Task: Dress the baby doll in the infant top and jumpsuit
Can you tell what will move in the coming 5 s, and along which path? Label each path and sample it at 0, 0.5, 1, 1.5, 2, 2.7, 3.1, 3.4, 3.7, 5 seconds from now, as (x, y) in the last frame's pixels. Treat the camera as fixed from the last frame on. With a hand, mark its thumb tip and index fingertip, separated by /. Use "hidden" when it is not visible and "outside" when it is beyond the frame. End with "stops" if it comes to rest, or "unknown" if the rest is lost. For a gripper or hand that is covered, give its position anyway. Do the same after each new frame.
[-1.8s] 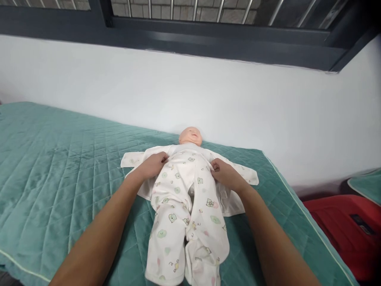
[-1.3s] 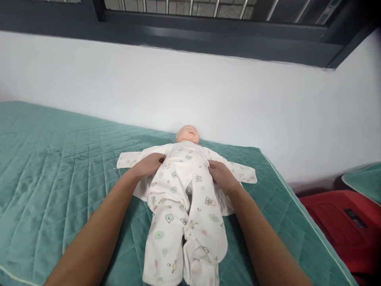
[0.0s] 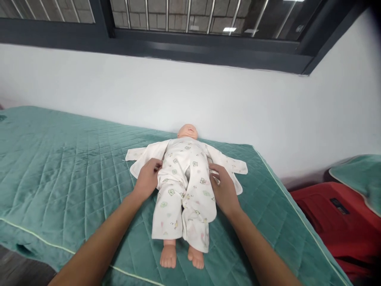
white printed baby pants: (185, 187) (185, 185) (184, 207) (185, 194) (186, 211) (188, 200) (189, 202) (188, 209) stops
white printed infant top: (186, 156) (186, 156) (186, 156) (186, 156) (186, 156) (186, 156) (186, 156) (186, 156) (186, 156) (189, 165)
left hand: (161, 168)/(164, 166) (158, 233)/(164, 231) (153, 278)/(166, 266) (186, 240)/(190, 243) (174, 273)/(179, 282) (174, 191)/(183, 184) (175, 188)/(178, 186) (161, 194)/(174, 195) (157, 196)/(171, 196) (181, 155)/(182, 157)
right hand: (210, 173)/(208, 166) (180, 234)/(175, 235) (199, 267)/(195, 272) (210, 247)/(205, 251) outside (205, 195)/(197, 194) (217, 210)/(210, 212) (214, 208)/(208, 209) (215, 210)/(210, 212) (208, 161)/(208, 166)

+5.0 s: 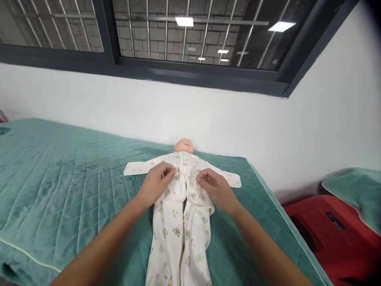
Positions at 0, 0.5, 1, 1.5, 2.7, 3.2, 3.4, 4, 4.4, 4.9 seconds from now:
left hand: (174, 170)/(175, 172) (182, 154)/(183, 156) (185, 151)/(187, 154) (183, 153)/(184, 153) (181, 155)/(188, 154) (181, 154)/(187, 152) (182, 156)/(186, 157) (184, 161)/(186, 164) stops
right hand: (199, 176)/(199, 180) (185, 155)/(190, 159) (189, 154)/(188, 156) (185, 154)/(185, 153) (192, 157)/(187, 157) (191, 158)/(188, 155) (191, 160)/(189, 158) (188, 165)/(187, 166) (188, 164)/(187, 163) (183, 168)/(185, 164)

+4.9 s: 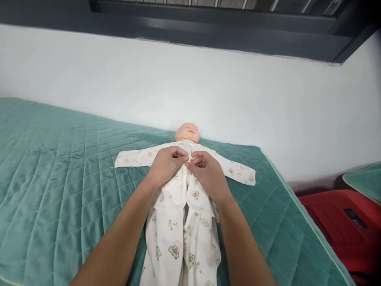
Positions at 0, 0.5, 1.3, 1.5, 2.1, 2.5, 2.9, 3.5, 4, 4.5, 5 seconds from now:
left hand: (189, 156)/(189, 157) (190, 157)/(187, 153) (188, 158)/(192, 156) (186, 164)/(185, 167) (190, 174)/(187, 179) (191, 173)/(190, 174) (191, 173)/(188, 170) (192, 172)/(183, 169) (190, 172)/(184, 168) (181, 169)/(180, 165) (165, 180)/(171, 167)
right hand: (188, 163)/(191, 156) (187, 164)/(189, 156) (191, 179)/(197, 181) (195, 179)/(202, 188) (196, 173)/(197, 178) (193, 173)/(193, 173) (193, 173)/(191, 171) (182, 181)/(186, 173) (188, 174)/(188, 172) (206, 160)/(205, 161) (192, 209)/(198, 178)

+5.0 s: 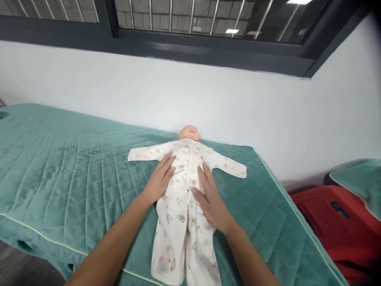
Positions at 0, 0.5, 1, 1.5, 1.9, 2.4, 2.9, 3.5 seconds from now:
left hand: (172, 168)/(176, 158) (161, 189)/(167, 185) (160, 199)/(164, 198) (184, 190)/(187, 189) (147, 166)/(149, 156) (129, 158)/(134, 149) (127, 173)/(132, 163) (158, 270)/(163, 265)
right hand: (194, 188)/(198, 166) (196, 196)/(190, 186) (191, 196)/(182, 196) (198, 189)/(194, 191) (218, 177)/(214, 172) (239, 169)/(238, 164) (244, 175)/(244, 168) (187, 273)/(181, 263)

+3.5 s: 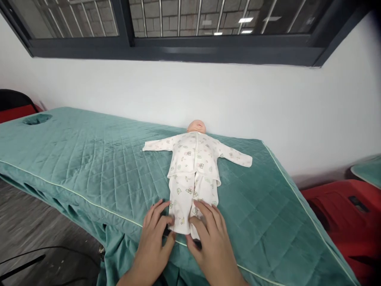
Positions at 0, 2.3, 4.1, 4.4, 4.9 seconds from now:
white jumpsuit with teal prints: hidden hidden hidden (206, 185) (303, 171)
left hand: (171, 228)/(175, 225) (68, 182)/(74, 176) unknown

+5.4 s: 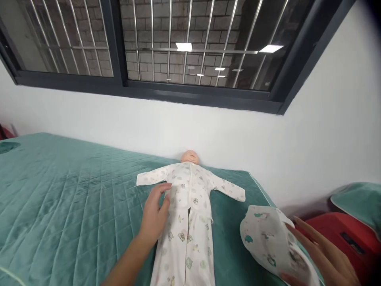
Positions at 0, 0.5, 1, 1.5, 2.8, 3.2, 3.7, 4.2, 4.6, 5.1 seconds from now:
left hand: (168, 194)/(172, 187) (188, 164)/(193, 161) (187, 166)/(192, 164) (187, 166)/(194, 163) (191, 170)/(194, 174) (191, 172)/(193, 172) (192, 173)/(193, 173) (191, 170)/(187, 177) (188, 181)/(187, 186) (189, 186)/(189, 186)
right hand: (277, 265)/(282, 230) (194, 165)/(195, 159) (192, 168)/(191, 165) (191, 169)/(188, 166) (196, 172)/(193, 168) (195, 181)/(194, 173) (194, 180)/(191, 175) (194, 180)/(194, 175) (191, 184)/(193, 174) (190, 186)/(190, 174)

